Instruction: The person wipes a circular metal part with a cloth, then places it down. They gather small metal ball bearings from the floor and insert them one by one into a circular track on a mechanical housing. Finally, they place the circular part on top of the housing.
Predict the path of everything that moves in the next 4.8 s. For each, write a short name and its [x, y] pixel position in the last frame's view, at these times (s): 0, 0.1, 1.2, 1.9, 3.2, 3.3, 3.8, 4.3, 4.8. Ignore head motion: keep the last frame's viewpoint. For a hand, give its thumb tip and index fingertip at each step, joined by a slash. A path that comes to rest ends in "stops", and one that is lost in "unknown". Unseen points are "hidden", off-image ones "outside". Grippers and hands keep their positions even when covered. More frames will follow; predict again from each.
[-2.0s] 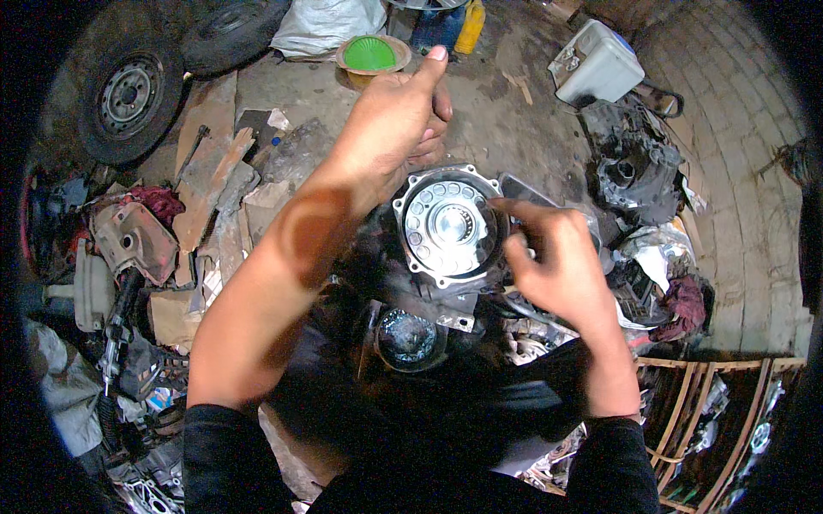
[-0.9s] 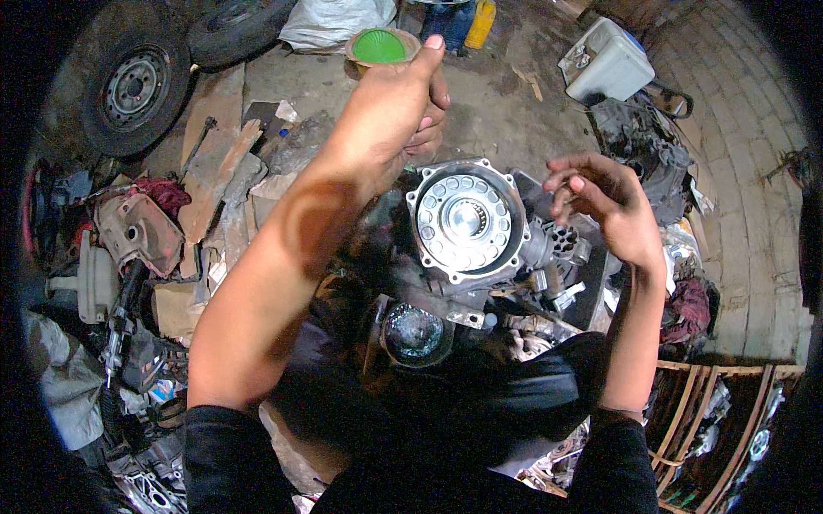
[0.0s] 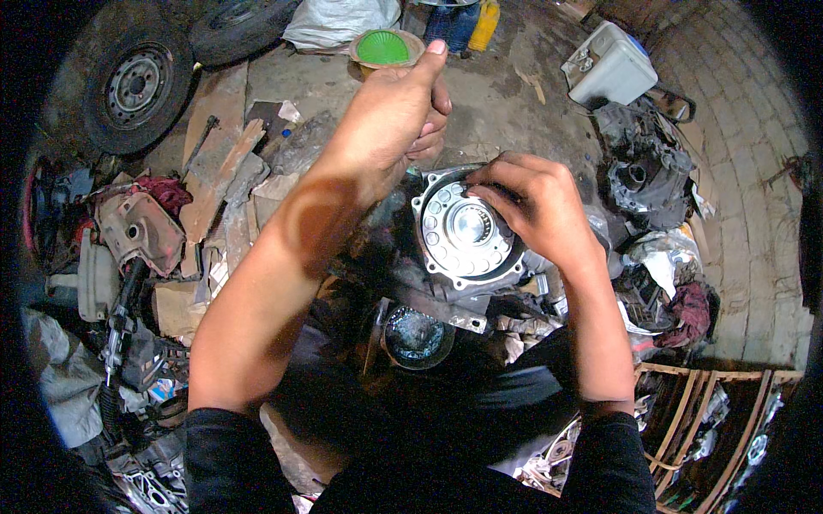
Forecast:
handful of steel ball bearings: hidden hidden [466, 183] [446, 175] [409, 139] [421, 146] [436, 158] [433, 149] [394, 129]
small steel ball bearing: hidden hidden hidden hidden hidden hidden hidden [476, 161] [450, 185]
left hand: [439, 44]/[446, 102] [437, 43]/[445, 100] [450, 122]/[508, 149] [434, 106]/[489, 147] [391, 84]/[453, 105] [401, 85]/[464, 111] [429, 93]/[487, 129] [417, 85]/[481, 113] [375, 79]/[435, 88]
right hand: [487, 195]/[481, 178] [488, 196]/[482, 182] [523, 180]/[518, 160] [485, 180]/[494, 155] [503, 166]/[497, 147] [506, 162]/[503, 141] [476, 190]/[470, 163] [480, 185]/[488, 148] [462, 203]/[463, 178]

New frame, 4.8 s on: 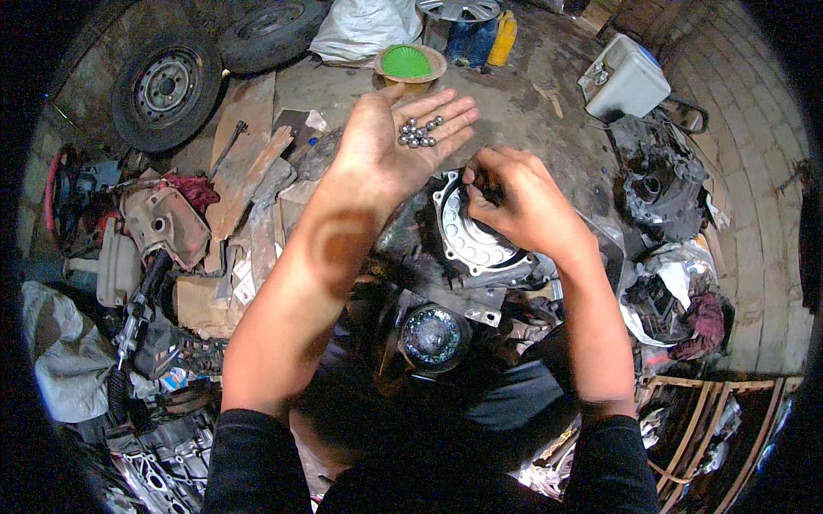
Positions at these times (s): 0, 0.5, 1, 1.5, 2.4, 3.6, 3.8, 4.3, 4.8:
handful of steel ball bearings: [418, 132] [422, 134] [457, 155] [456, 158] [427, 130] [458, 151] [459, 154] [430, 136] [432, 135]
small steel ball bearing: hidden hidden hidden [477, 157] [458, 198] hidden hidden hidden hidden
small steel ball bearing: hidden hidden hidden hidden hidden hidden [480, 160] [460, 197] [452, 210]
left hand: [401, 87]/[454, 97] [407, 87]/[458, 98] [448, 91]/[508, 131] [454, 99]/[510, 135] [410, 80]/[468, 94] [453, 92]/[508, 122] [453, 99]/[507, 124] [413, 92]/[461, 99] [414, 90]/[465, 97]
right hand: [478, 200]/[479, 178] [477, 188]/[483, 179] [489, 172]/[484, 147] [484, 175]/[491, 151] [469, 207]/[472, 195] [486, 173]/[489, 153] [485, 176]/[493, 150] [473, 210]/[480, 193] [469, 220]/[468, 205]

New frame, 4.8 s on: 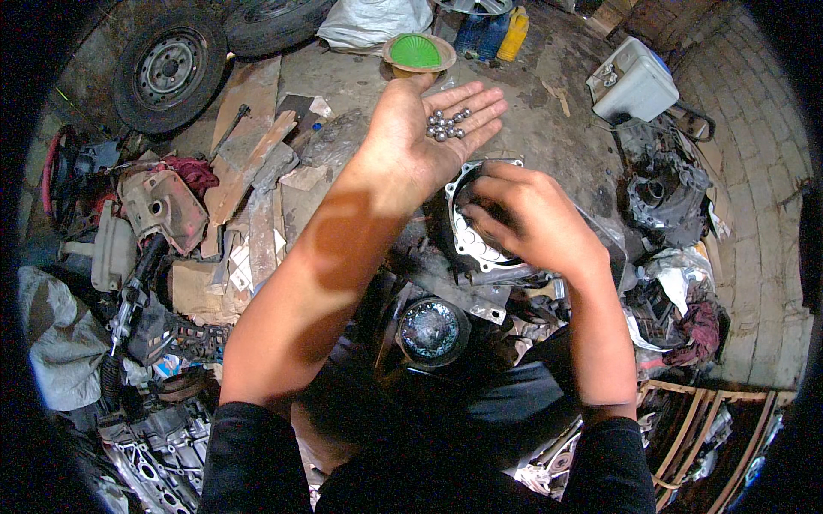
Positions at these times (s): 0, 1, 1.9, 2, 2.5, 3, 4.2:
handful of steel ball bearings: [446, 125] [477, 146] [455, 128] [457, 131] [481, 149] [491, 162] [463, 127]
small steel ball bearing: hidden [502, 149] [461, 223] [461, 223] [461, 223] hidden hidden
left hand: [431, 76]/[482, 88] [479, 81]/[532, 120] [452, 72]/[494, 93] [458, 71]/[500, 96] [486, 92]/[532, 127] [496, 106]/[543, 139] [459, 72]/[499, 95]
right hand: [481, 214]/[481, 199] [506, 169]/[518, 141] [486, 227]/[483, 210] [500, 197]/[499, 177] [507, 170]/[509, 152] [517, 186]/[522, 168] [486, 243]/[484, 225]

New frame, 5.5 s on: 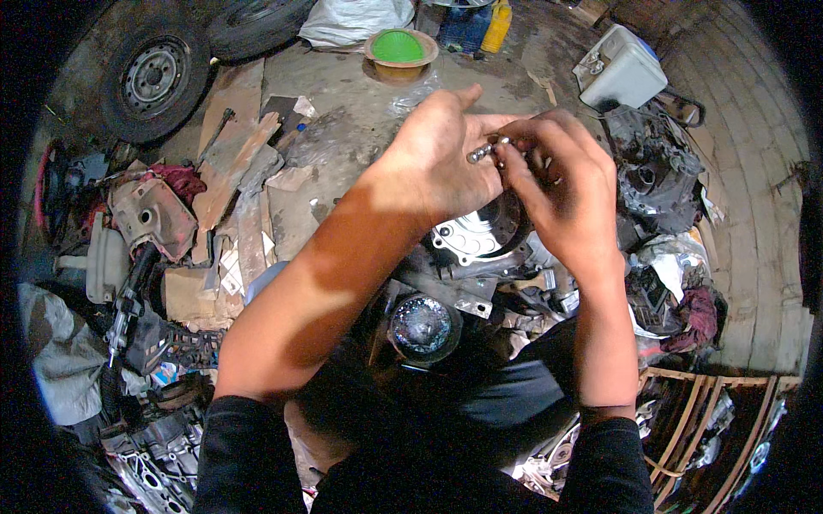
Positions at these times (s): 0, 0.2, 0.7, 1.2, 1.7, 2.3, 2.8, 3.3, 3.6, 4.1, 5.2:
handful of steel ball bearings: [482, 152] [473, 122] [443, 111] [432, 112] [474, 151] [430, 111] [425, 104] [426, 104] [427, 105] [436, 111] [444, 115]
small steel ball bearing: [503, 140] [518, 162] [457, 238] [458, 240] hidden hidden hidden hidden hidden hidden hidden
left hand: [477, 89]/[539, 118] [459, 69]/[513, 95] [430, 57]/[479, 76] [419, 56]/[473, 76] [471, 80]/[543, 133] [419, 55]/[482, 86] [416, 49]/[479, 75] unknown
right hand: [513, 157]/[520, 140] [521, 182]/[524, 164] [486, 249]/[472, 235] [482, 244]/[476, 231] [516, 170]/[515, 145] [542, 149]/[543, 138] [502, 182]/[500, 164] [533, 194]/[518, 173] [531, 200]/[526, 192] [537, 188]/[545, 176] [523, 176]/[529, 164]

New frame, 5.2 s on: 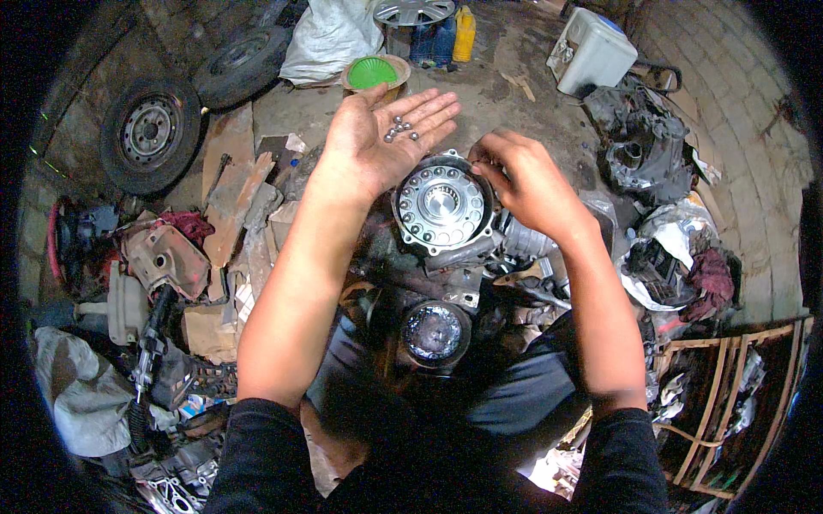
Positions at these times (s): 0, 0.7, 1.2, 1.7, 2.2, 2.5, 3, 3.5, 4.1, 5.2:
handful of steel ball bearings: [400, 128] [411, 134] [440, 152] [444, 153] [435, 145] [412, 135] [414, 135] [450, 156] [460, 165] [443, 148]
left hand: [389, 82]/[439, 93] [402, 85]/[453, 99] [436, 96]/[493, 121] [436, 102]/[491, 124] [420, 100]/[472, 112] [395, 92]/[447, 96] [398, 90]/[451, 97] [434, 97]/[493, 129] [444, 104]/[500, 138] [422, 88]/[485, 113]
right hand: [481, 167]/[486, 156] [486, 154]/[484, 138] [466, 170]/[469, 151] [474, 170]/[481, 155] [490, 171]/[498, 147] [488, 192]/[488, 178] [489, 169]/[493, 158] [471, 178]/[473, 159] [478, 189]/[482, 164] [492, 160]/[497, 144]

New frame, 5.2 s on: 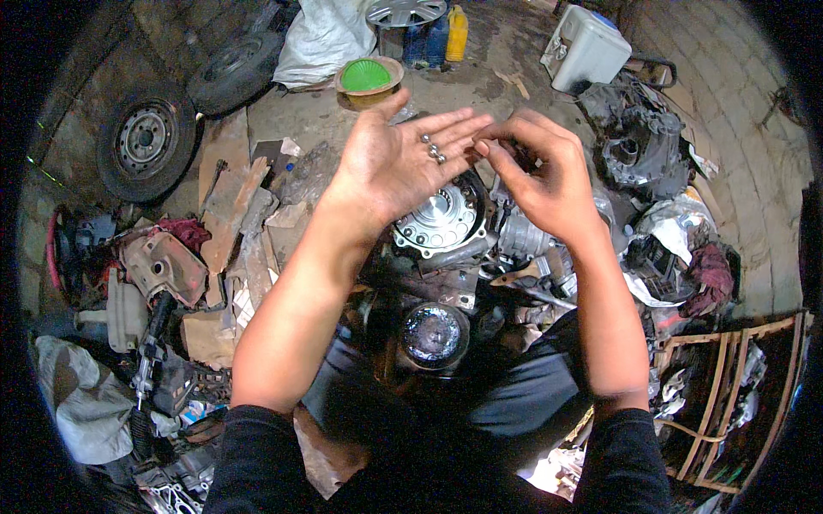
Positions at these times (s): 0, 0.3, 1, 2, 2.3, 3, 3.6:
handful of steel ball bearings: [433, 149] [446, 150] [456, 151] [388, 124] [368, 118] [374, 120] [471, 163]
left hand: [410, 89]/[476, 112] [423, 94]/[492, 119] [433, 94]/[500, 120] unknown
right hand: [483, 160]/[488, 144] [464, 170]/[467, 149] [479, 173]/[483, 156] [500, 193]/[503, 174] [488, 213]/[486, 190] [482, 208]/[483, 197] [490, 171]/[485, 151]

